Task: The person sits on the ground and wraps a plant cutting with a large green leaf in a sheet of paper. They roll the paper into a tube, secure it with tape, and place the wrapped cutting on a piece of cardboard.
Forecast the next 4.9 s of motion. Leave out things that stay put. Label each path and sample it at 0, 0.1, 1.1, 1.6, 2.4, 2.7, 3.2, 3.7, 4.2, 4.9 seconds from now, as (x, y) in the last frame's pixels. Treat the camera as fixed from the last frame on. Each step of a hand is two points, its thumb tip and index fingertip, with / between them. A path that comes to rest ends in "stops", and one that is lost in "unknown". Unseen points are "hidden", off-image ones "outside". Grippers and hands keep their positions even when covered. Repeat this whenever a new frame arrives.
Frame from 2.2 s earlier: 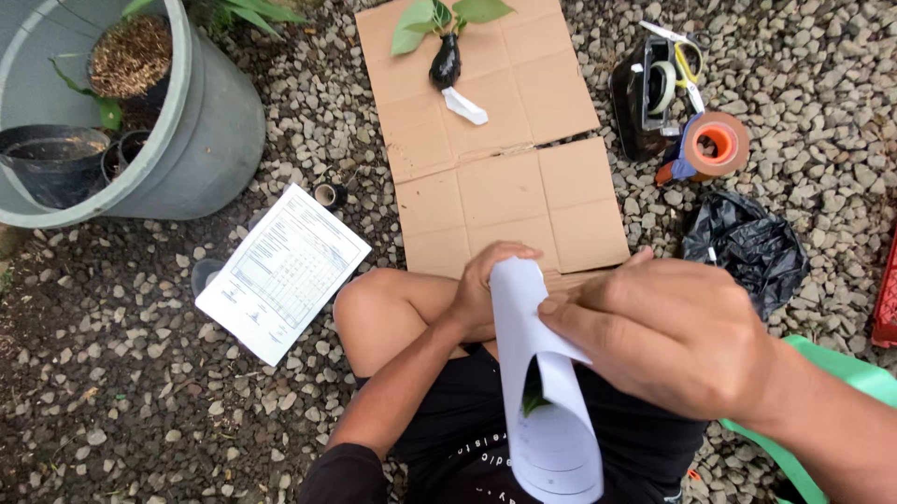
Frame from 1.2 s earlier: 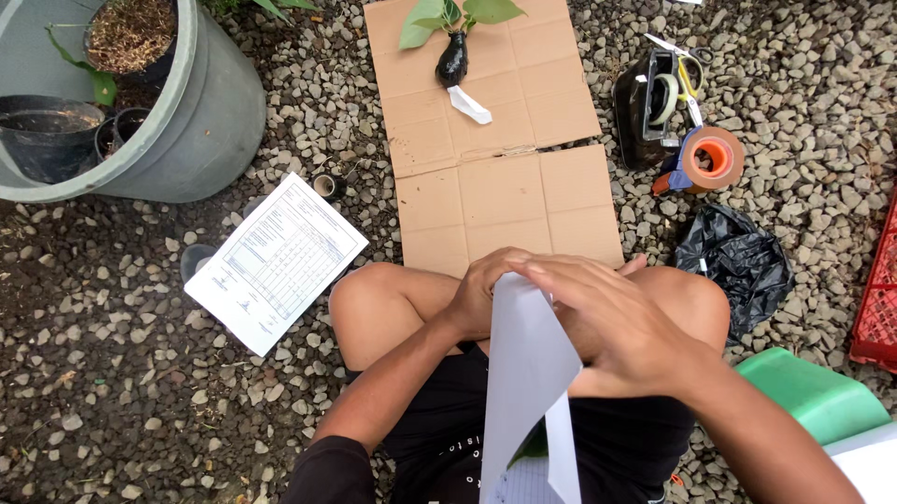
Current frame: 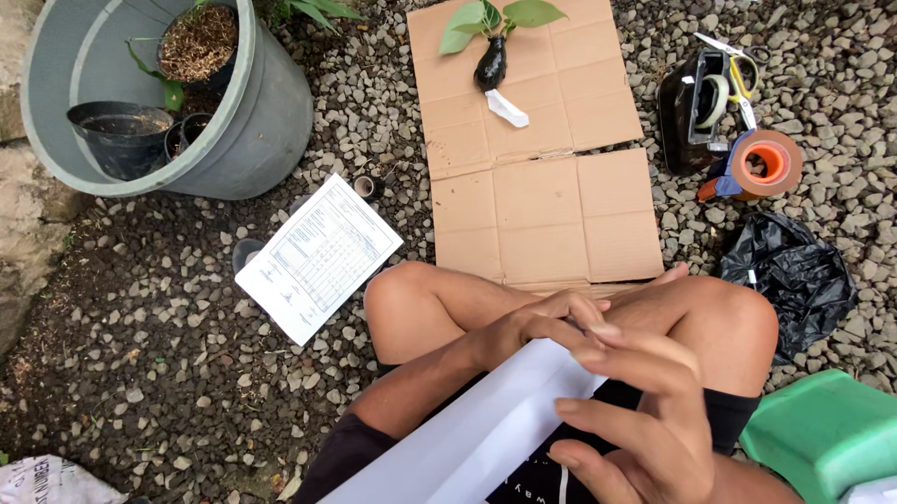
plant cutting wrapped in white paper: (469, 434) (475, 433) (525, 418) (560, 401) (580, 398) (583, 395) (578, 382) (579, 383) (583, 385) (592, 403)
left hand: (567, 381)/(592, 359) (568, 377)/(591, 351) (559, 337)/(569, 293) (558, 334)/(573, 298) (560, 335)/(581, 298) (564, 329)/(583, 297) (562, 321)/(580, 292) (563, 326)/(585, 292) (562, 328)/(580, 296) (567, 332)/(588, 300)
right hand: (542, 444)/(564, 392) (541, 441)/(558, 389) (556, 446)/(544, 335) (569, 351)/(575, 318) (588, 340)/(588, 296) (596, 333)/(595, 300) (590, 323)/(583, 293) (592, 316)/(579, 308) (605, 319)/(579, 312) (668, 325)/(591, 329)

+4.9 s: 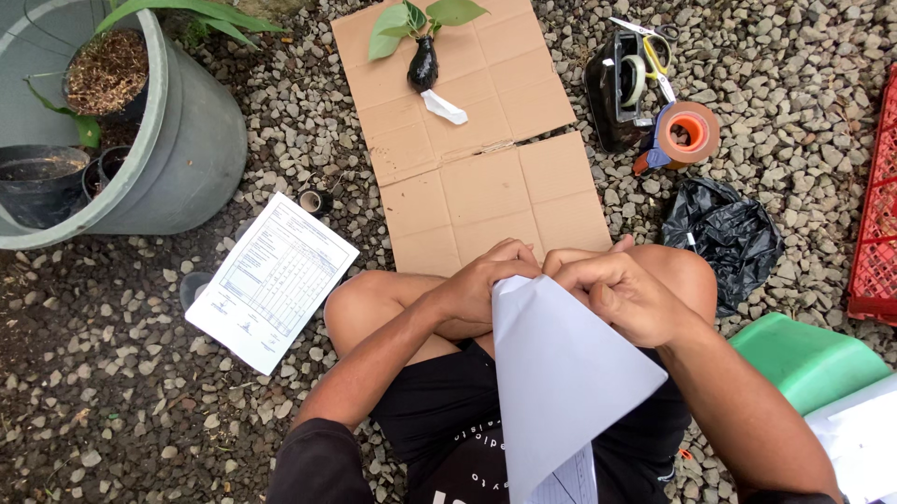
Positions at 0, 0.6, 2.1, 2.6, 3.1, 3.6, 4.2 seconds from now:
plant cutting wrapped in white paper: (558, 382) (552, 381) (562, 394) (564, 407) (563, 407) (565, 400) (577, 403)
left hand: (529, 318)/(543, 284) (529, 323)/(547, 291) (529, 337)/(554, 296) (534, 335)/(553, 302) (536, 341)/(554, 307) (542, 343)/(560, 306) (547, 354)/(565, 313)
right hand: (609, 297)/(545, 312) (607, 289)/(557, 311) (572, 309)/(560, 332) (570, 321)/(567, 326) (569, 330)/(563, 342) (557, 363)/(562, 344) (537, 340)/(544, 308)

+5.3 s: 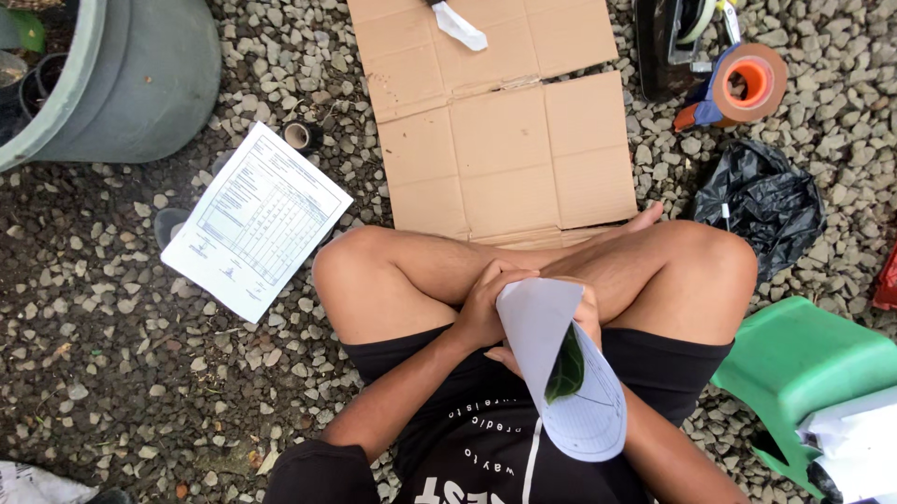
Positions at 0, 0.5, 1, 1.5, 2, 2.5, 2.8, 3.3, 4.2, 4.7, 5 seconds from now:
plant cutting wrapped in white paper: (558, 361) (545, 340) (541, 355) (535, 362) (538, 354) (539, 351) (540, 351) (545, 346) (525, 340) (526, 344) (529, 348)
left hand: (532, 308)/(535, 277) (525, 307)/(524, 274) (521, 323)/(528, 277) (529, 330)/(523, 280) (533, 320)/(526, 288) (539, 326)/(530, 289) (535, 313)/(529, 289) (537, 330)/(535, 285) (529, 343)/(530, 293) (529, 341)/(532, 299) (523, 333)/(530, 296)
right hand: (488, 357)/(514, 317) (488, 347)/(509, 297) (493, 361)/(510, 350) (494, 344)/(505, 310) (482, 358)/(504, 303) (490, 358)/(513, 297) (486, 375)/(510, 308) (500, 376)/(526, 297) (573, 370)/(560, 333) (583, 365)/(588, 348) (590, 372)/(595, 355)

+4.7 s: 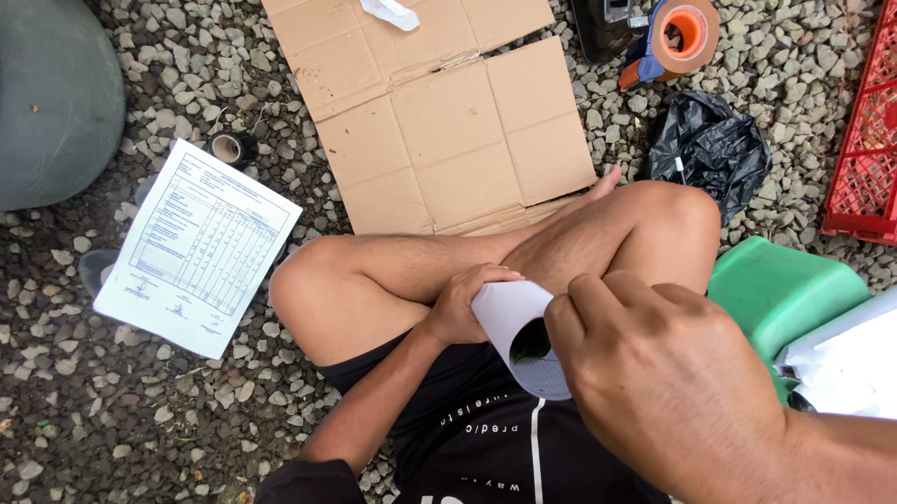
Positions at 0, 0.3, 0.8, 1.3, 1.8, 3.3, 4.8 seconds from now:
plant cutting wrapped in white paper: (521, 333) (525, 335) (538, 343) (535, 346) (484, 370) (117, 293) (181, 307)
left hand: (519, 321)/(518, 279) (511, 312)/(514, 274) (503, 313)/(507, 276) (495, 294)/(491, 275) (466, 229)/(458, 203) (499, 341)/(485, 288) (519, 361)/(517, 308)
right hand: (592, 358)/(596, 340) (601, 364)/(605, 347) (633, 377)/(640, 364) (649, 396)/(657, 381) outside (526, 339)/(540, 297) (522, 350)/(509, 282)

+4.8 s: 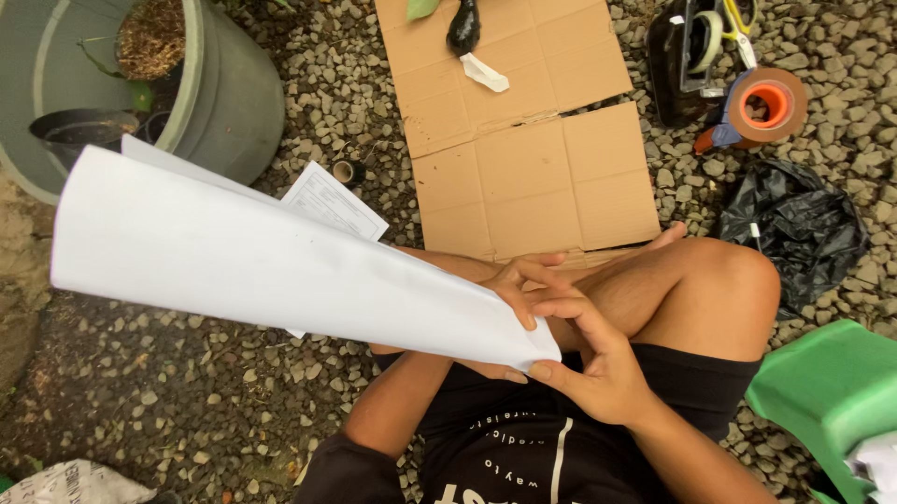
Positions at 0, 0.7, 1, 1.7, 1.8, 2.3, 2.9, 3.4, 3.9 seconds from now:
plant cutting wrapped in white paper: (301, 269) (462, 121) (460, 73) (406, 91) (405, 97) (390, 115) (380, 273) (365, 310) (365, 186)
left hand: (531, 384)/(533, 332) (529, 223)/(527, 241) (553, 189)/(542, 209) (544, 201)/(542, 221) (538, 207)/(539, 226) (532, 208)/(542, 227) (566, 285)/(572, 297) (563, 299)/(577, 323) (638, 252)/(594, 232)
right hand: (531, 369)/(532, 311) (736, 138)/(737, 137) (693, 105)/(702, 107) (695, 125)/(695, 136) (704, 127)/(705, 134) (716, 142)/(720, 146) (613, 272)/(607, 248) (590, 298)/(581, 281) (606, 240)/(624, 243)

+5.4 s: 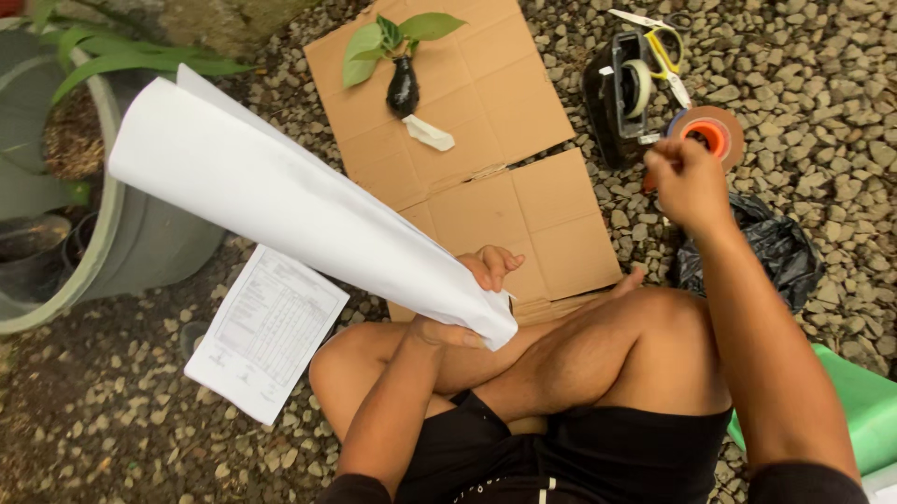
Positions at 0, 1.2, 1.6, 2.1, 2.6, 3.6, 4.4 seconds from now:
plant cutting wrapped in white paper: (294, 210) (333, 181) (314, 188) (268, 199) (262, 218) (361, 193) (366, 180)
left hand: (478, 345)/(488, 291) (507, 323)/(514, 271) (503, 325)/(508, 273) (497, 320)/(498, 267) (500, 346)/(503, 289) (474, 258)/(479, 213) (490, 225)/(480, 205)
right hand: (651, 157)/(659, 149) (649, 155)/(656, 167) (640, 164)/(654, 163) (562, 305)/(547, 263) (543, 325)/(553, 308) (576, 271)/(583, 265) (642, 132)/(653, 141)

